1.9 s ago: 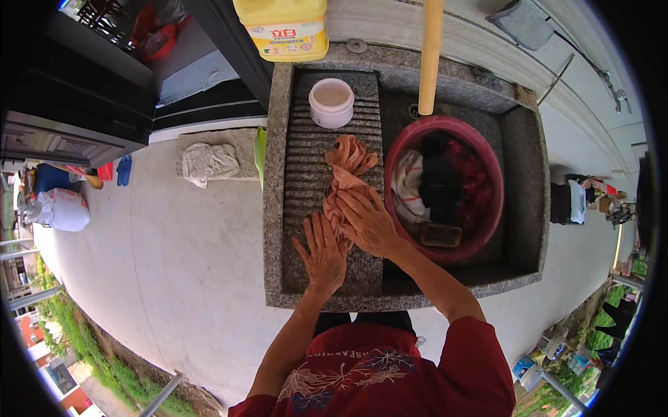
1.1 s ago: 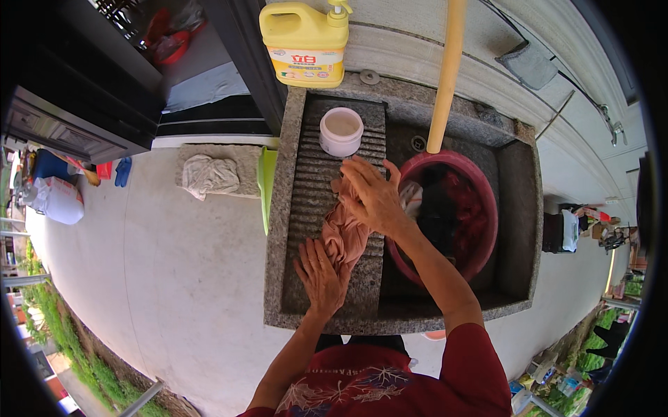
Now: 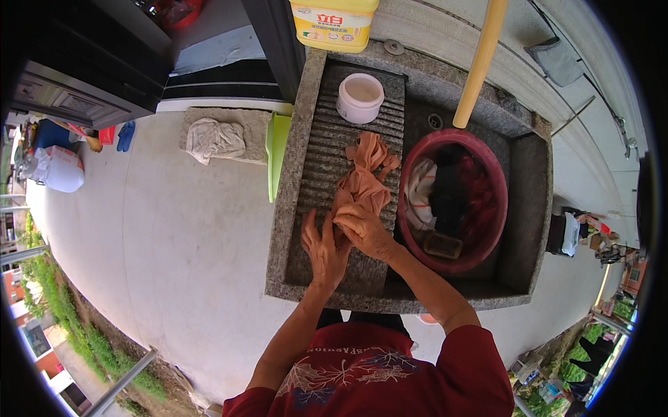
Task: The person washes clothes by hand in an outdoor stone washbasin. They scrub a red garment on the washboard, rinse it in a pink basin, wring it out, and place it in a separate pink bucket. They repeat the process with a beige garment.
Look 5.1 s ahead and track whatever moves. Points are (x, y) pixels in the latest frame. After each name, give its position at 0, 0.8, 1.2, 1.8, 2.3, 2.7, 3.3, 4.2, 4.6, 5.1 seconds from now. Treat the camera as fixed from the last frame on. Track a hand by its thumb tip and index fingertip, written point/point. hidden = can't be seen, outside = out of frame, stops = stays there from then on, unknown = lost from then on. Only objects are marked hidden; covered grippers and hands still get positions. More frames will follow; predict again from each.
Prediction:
pinkish-beige garment: (364, 181) (358, 182) (352, 183) (351, 192) (353, 198) (360, 203) (343, 219) (351, 213) stops
left hand: (352, 234)/(330, 213) (335, 228)/(327, 225) (332, 227)/(324, 224) (330, 229)/(330, 229) (358, 237)/(340, 208) (359, 233)/(346, 203) (358, 229)/(340, 201) (361, 232)/(338, 202) (363, 229)/(344, 203) (364, 228)/(339, 200)
right hand: (339, 225)/(335, 219) (354, 228)/(356, 211) (357, 190)/(360, 182) (347, 166)/(351, 147) (357, 170)/(365, 165) (356, 151)/(364, 159) (336, 204)/(347, 205) (339, 207)/(350, 210) (346, 183)/(357, 188) (344, 197)/(357, 201)

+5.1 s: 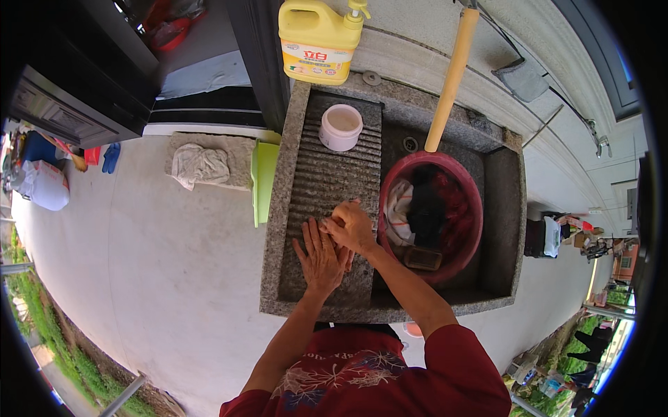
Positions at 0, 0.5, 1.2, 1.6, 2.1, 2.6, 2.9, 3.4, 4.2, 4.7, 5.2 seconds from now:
pinkish-beige garment: (338, 234) (328, 233) (337, 236) (346, 248) (334, 236) (336, 231) (336, 220) (336, 216) (346, 220) (343, 216) (349, 222)
left hand: (349, 247)/(325, 223) (343, 247)/(321, 223) (339, 245)/(324, 222) (331, 248)/(318, 222) stops
right hand: (329, 219)/(342, 223) (325, 224)/(337, 227) (320, 216)/(327, 222) (321, 234)/(330, 231) (320, 244)/(330, 248) (324, 231)/(331, 237) (331, 185)/(339, 182) (340, 178)/(348, 179) (361, 198)/(373, 184) (338, 174)/(342, 177) (321, 184)/(331, 185)

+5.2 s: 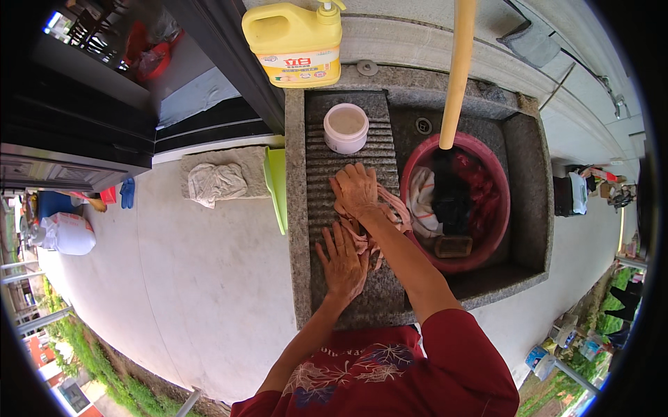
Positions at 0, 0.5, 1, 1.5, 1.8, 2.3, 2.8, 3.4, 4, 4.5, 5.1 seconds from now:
pinkish-beige garment: (368, 223) (367, 224) (370, 223) (363, 233) (364, 218) (365, 229) (363, 228) (359, 230) stops
left hand: (368, 250)/(342, 226) (368, 247)/(340, 224) (362, 248)/(343, 224) (377, 257)/(359, 226) (377, 261)/(357, 234) (371, 247)/(352, 219) (374, 251)/(349, 220) (369, 256)/(347, 230) (366, 256)/(346, 230) (364, 262)/(340, 236) (347, 239)/(324, 216)
right hand: (333, 189)/(343, 189) (334, 194)/(341, 192) (338, 190)/(350, 195) (366, 201)/(376, 208) (370, 181)/(379, 181) (353, 187)/(356, 194) (341, 180)/(350, 184) (334, 181)/(345, 184) (335, 213)/(349, 214) (343, 185)/(356, 184) (364, 248)/(369, 238)

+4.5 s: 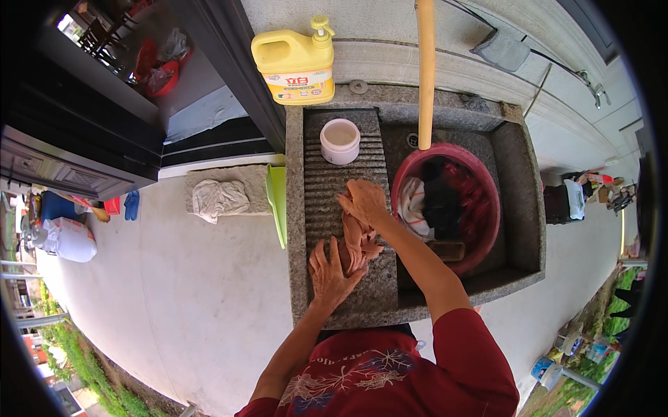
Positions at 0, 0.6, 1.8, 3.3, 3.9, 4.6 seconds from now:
pinkish-beige garment: (356, 240) (356, 237) (358, 241) (373, 219) (373, 217) (357, 233)
left hand: (362, 266)/(339, 240) (346, 243)/(325, 222) (361, 263)/(342, 238) (381, 231)/(354, 210) (382, 233)/(353, 206) (365, 249)/(348, 224)
right hand: (343, 194)/(355, 193) (360, 248)/(365, 238) (347, 202)/(355, 205) (441, 180)/(430, 178) (386, 206)/(389, 196) (340, 242)/(347, 238)

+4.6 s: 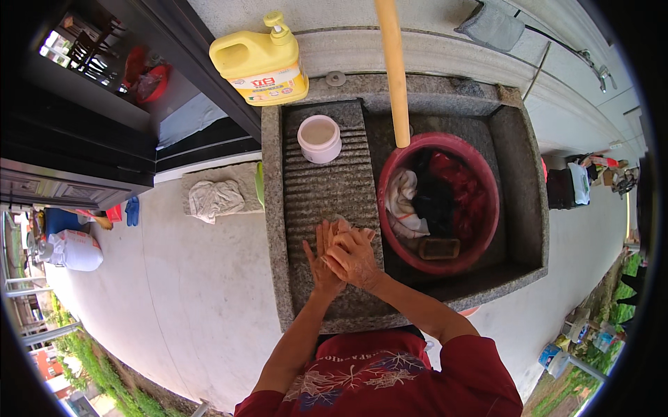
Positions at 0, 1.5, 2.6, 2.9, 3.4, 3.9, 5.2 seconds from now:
pinkish-beige garment: (343, 235) (339, 237) (340, 237) (344, 226) (350, 220) stops
left hand: (354, 251)/(334, 225) (338, 248)/(322, 227) (347, 254)/(331, 228) (342, 244)/(329, 225) (333, 244)/(325, 229) (336, 249)/(318, 232) (339, 216)/(328, 209)
right hand: (326, 245)/(333, 241) (328, 240)/(335, 235) (333, 254)/(342, 257) (328, 195)/(335, 196) (361, 174)/(357, 184) (430, 179)/(417, 175) (402, 179)/(375, 190)

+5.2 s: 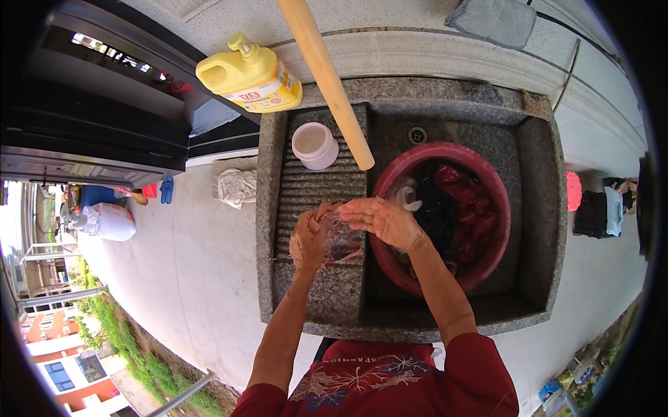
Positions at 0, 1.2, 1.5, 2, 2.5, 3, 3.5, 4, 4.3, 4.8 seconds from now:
pinkish-beige garment: (334, 235) (329, 260) (327, 238) (329, 239) (332, 241) (322, 259) (335, 246) (434, 189) (430, 188) (423, 198)
left hand: (324, 224)/(315, 216) (332, 266)/(314, 240) (328, 262)/(308, 234) (333, 264)/(315, 237) (335, 265)/(314, 238) (334, 269)/(315, 239) (315, 251)/(314, 233) (403, 215)/(389, 196) (405, 221)/(405, 204) (389, 192)/(390, 190)
right hand: (385, 195)/(356, 204) (313, 247)/(316, 246) (318, 210)/(324, 207) (314, 208)/(318, 208) (309, 224)/(317, 224) (313, 254)/(321, 258) (351, 208)/(345, 221) (455, 191)/(468, 176) (423, 208)/(424, 192) (439, 198)/(440, 196)

